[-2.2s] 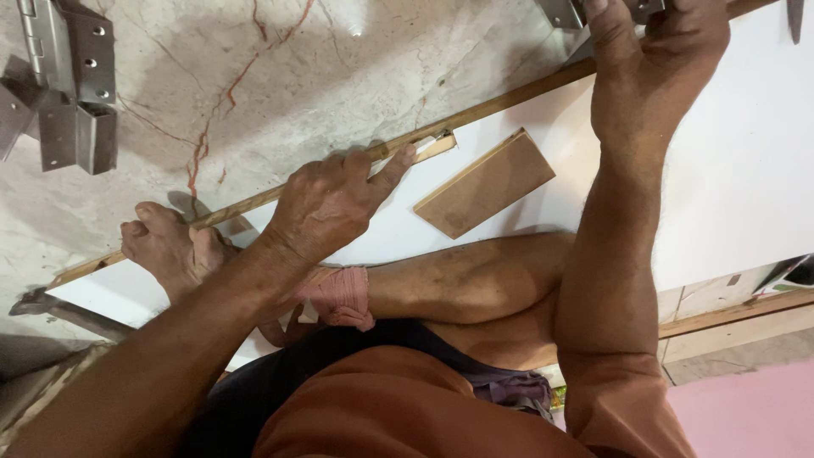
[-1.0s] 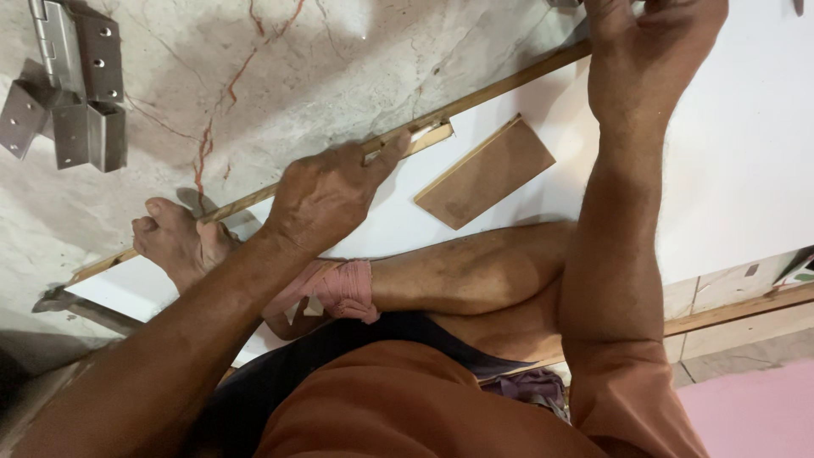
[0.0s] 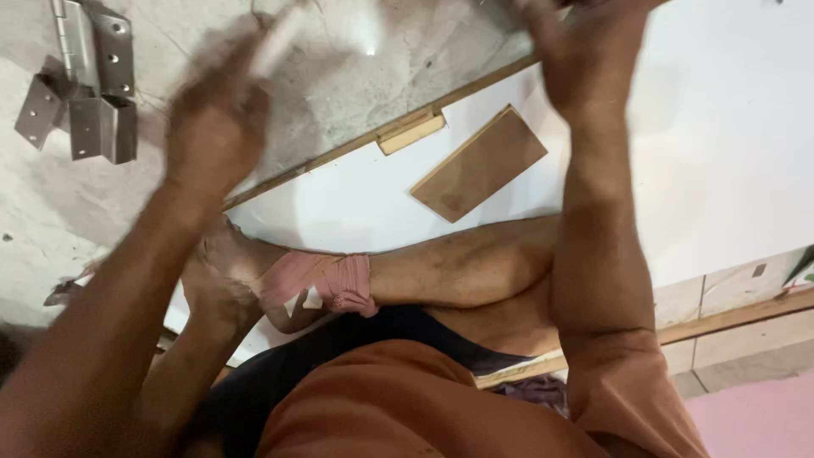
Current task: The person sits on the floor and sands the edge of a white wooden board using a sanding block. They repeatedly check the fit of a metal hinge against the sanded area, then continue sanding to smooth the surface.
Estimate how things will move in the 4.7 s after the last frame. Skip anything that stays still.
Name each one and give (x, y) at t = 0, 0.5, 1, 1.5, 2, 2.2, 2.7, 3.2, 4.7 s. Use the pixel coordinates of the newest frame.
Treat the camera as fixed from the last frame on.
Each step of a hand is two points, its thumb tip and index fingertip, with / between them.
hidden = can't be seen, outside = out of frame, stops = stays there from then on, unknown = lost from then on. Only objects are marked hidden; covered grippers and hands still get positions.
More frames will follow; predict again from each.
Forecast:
white-handled scoring knife: (275, 46) (179, 41) stops
steel cranked hinge: (448, 72) (396, 105) (398, 107) (399, 111) (403, 114) (403, 114) (404, 119) (414, 118) (415, 118)
left hand: (271, 93)/(271, 36) (395, 123)/(387, 76) (394, 114)/(384, 96) (393, 120)/(383, 100) (401, 122)/(388, 102) (396, 119)/(385, 97) (399, 128)/(386, 108) (406, 136)/(399, 109) (397, 117)/(395, 102)

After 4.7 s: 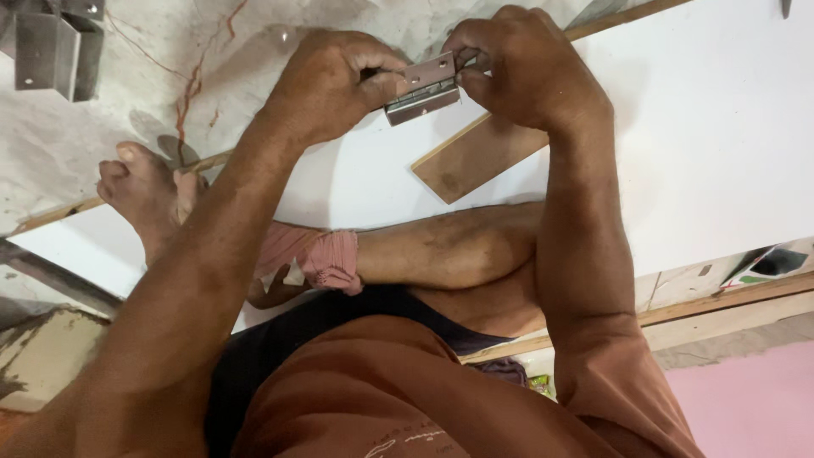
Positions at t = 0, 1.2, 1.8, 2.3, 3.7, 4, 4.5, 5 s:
steel cranked hinge: (422, 89) (416, 54) stops
brown rectangular wooden block: (481, 153) (481, 153) (481, 153) (481, 153) (481, 153) (481, 153) (481, 153) (386, 144)
left hand: (404, 85)/(403, 68) (91, 181)/(171, 166) outside outside (227, 136)/(242, 106) (204, 138)/(207, 111) (165, 148)/(153, 116) (131, 168)/(112, 138)
right hand: (466, 74)/(455, 50) (507, 37)/(500, 15) (360, 103)/(342, 88) (634, 207)/(633, 194) (465, 238)/(521, 244) (492, 202)/(538, 206) (524, 123)/(613, 84) (420, 120)/(488, 12)

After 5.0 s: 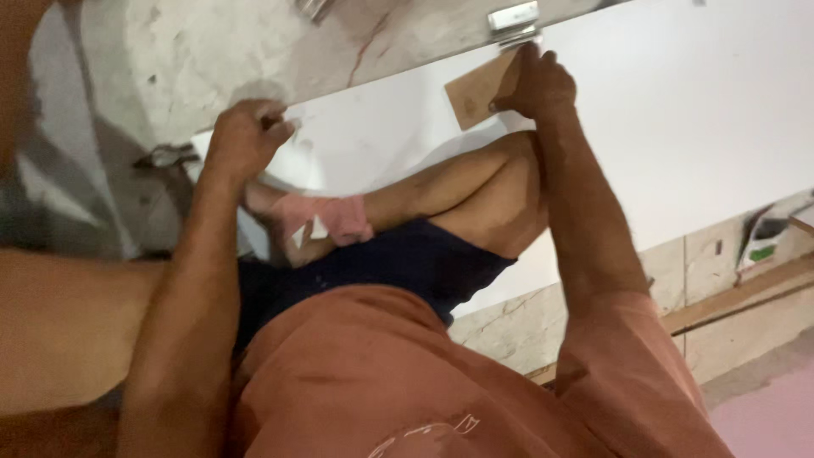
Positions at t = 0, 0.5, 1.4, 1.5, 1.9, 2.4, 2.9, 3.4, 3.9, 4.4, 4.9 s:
brown rectangular wooden block: (490, 89) (299, 133) (291, 148) (291, 149) (292, 153) (295, 157) (296, 158) (297, 160) (292, 151) stops
left hand: (287, 128)/(275, 110) (273, 170)/(251, 152) (261, 175)/(251, 171) (261, 175)/(252, 172) (261, 177)/(251, 172) (259, 178)/(249, 177) (260, 181)/(249, 178) (261, 182)/(249, 177) (258, 168)/(243, 152) (272, 158)/(253, 154) (272, 161)/(251, 158)
right hand: (488, 112)/(531, 40) (337, 174)/(360, 103) (325, 178)/(344, 131) (324, 179)/(345, 132) (324, 180)/(342, 133) (322, 184)/(342, 135) (321, 184)/(339, 135) (321, 183)/(339, 133) (313, 168)/(333, 124) (318, 164)/(338, 120) (321, 168)/(340, 123)

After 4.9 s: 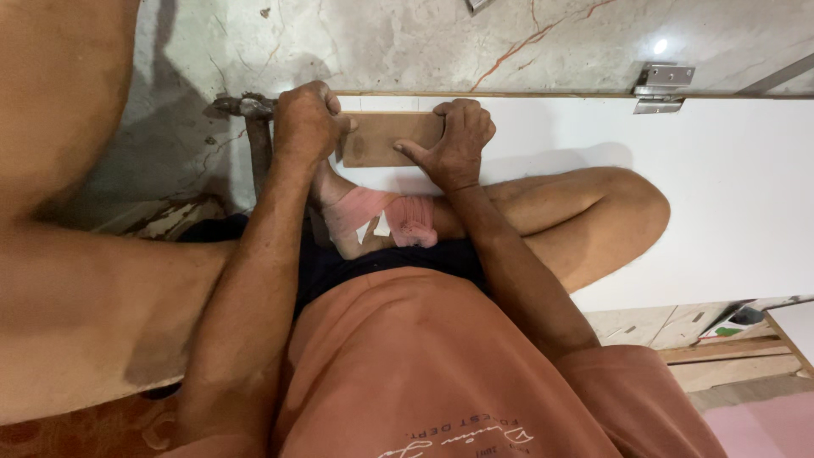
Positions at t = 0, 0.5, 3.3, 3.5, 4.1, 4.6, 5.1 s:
white-handled scoring knife: hidden hidden (467, 41) (395, 107) (374, 93) (350, 107) (347, 115)
steel cranked hinge: (478, 5) (478, 5) (421, 73) (400, 62) stops
left hand: (353, 125)/(333, 115) (354, 125)/(334, 114) (455, 65)/(447, 57) (368, 103)/(366, 98) (352, 102)/(359, 90) (369, 127)/(366, 116) (374, 133)/(368, 123)
right hand: (398, 146)/(438, 110) (397, 147)/(438, 111) (466, 129)/(502, 126) (464, 130)/(499, 124) (457, 119)/(496, 114) stops

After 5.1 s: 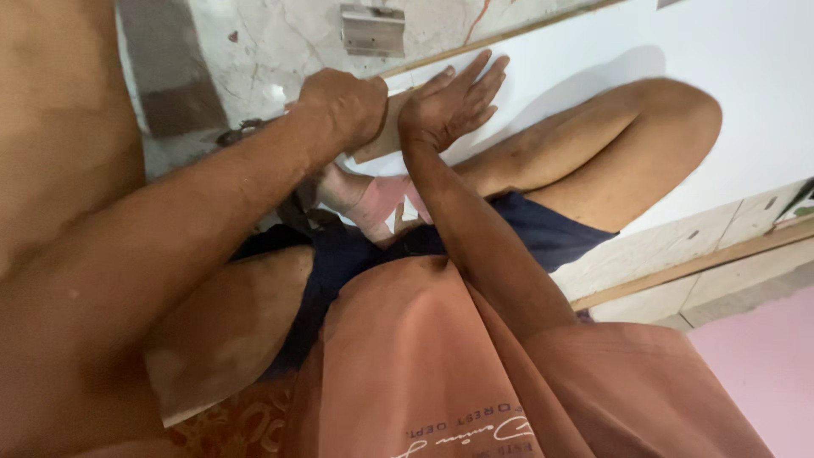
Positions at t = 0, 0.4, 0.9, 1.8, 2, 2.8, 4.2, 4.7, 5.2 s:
white-handled scoring knife: (337, 102) (354, 104) (317, 106) hidden hidden hidden (366, 89) (335, 94) (328, 105)
left hand: (369, 112)/(361, 102) (346, 130)/(335, 116) (295, 124)/(296, 113) (362, 108)/(354, 99) (365, 107)/(357, 99) (357, 127)/(347, 126) (348, 109)/(338, 98) (365, 105)/(356, 99) (319, 122)/(310, 112)

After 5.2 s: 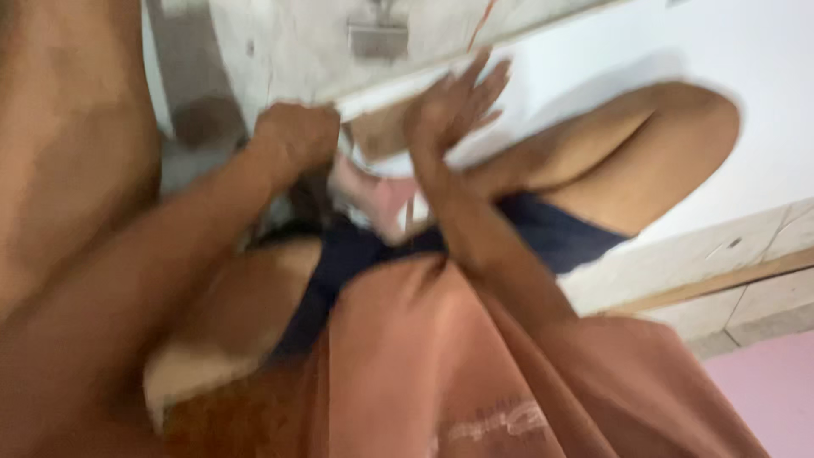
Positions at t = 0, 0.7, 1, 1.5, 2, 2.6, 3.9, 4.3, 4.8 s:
white-handled scoring knife: (343, 112) hidden hidden hidden hidden (340, 107) (361, 29) (391, 76) (337, 23)
left hand: (334, 128)/(326, 120) (367, 117)/(364, 105) (374, 108)/(370, 99) (375, 113)/(369, 103) (372, 126)/(364, 117) (323, 128)/(318, 118) (394, 101)/(388, 96) (375, 81)/(369, 74) (385, 86)/(378, 80)

